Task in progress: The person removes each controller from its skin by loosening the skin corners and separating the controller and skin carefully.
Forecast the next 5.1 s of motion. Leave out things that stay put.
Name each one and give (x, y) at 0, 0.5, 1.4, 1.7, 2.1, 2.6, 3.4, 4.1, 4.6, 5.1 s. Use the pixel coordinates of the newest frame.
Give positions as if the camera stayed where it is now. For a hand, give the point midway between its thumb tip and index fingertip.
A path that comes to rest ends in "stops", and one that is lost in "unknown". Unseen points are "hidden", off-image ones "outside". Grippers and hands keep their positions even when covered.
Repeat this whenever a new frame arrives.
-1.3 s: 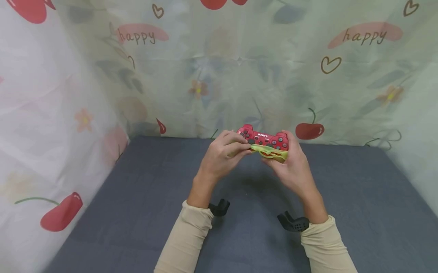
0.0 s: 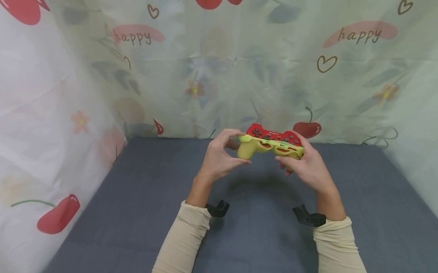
red game controller: (272, 140) (268, 142) (258, 137) (257, 135) (251, 139) (256, 151) (251, 163) (248, 161) (247, 163) (247, 167)
lime green silicone controller skin: (271, 146) (268, 150) (257, 144) (256, 142) (252, 146) (257, 157) (253, 169) (249, 166) (250, 169) (249, 174)
left hand: (247, 149) (243, 157) (233, 150) (233, 147) (229, 152) (233, 166) (230, 176) (229, 170) (230, 174) (228, 179)
right hand: (280, 143) (275, 148) (274, 147) (273, 146) (271, 154) (277, 162) (270, 174) (265, 170) (268, 171) (266, 175)

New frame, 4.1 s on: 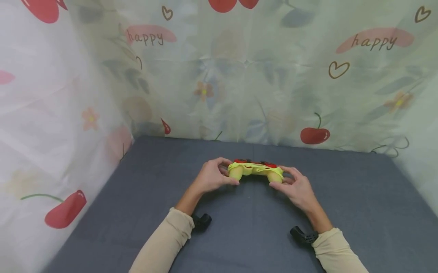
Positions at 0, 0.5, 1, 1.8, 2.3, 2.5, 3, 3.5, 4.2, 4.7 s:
lime green silicone controller skin: (255, 169) (257, 173) (256, 177) (255, 181) (254, 182) (254, 182) (254, 181) (255, 186) (258, 176) (257, 165)
left hand: (236, 172) (237, 176) (234, 181) (232, 184) (231, 184) (231, 184) (231, 182) (237, 185) (240, 172) (234, 160)
right hand: (272, 174) (274, 175) (273, 179) (271, 183) (270, 183) (270, 183) (269, 182) (270, 183) (272, 173) (279, 165)

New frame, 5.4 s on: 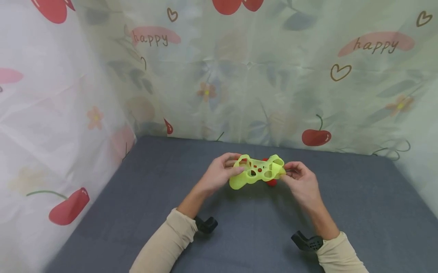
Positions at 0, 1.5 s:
lime green silicone controller skin: (257, 170) (254, 181)
right hand: (279, 169) (269, 173)

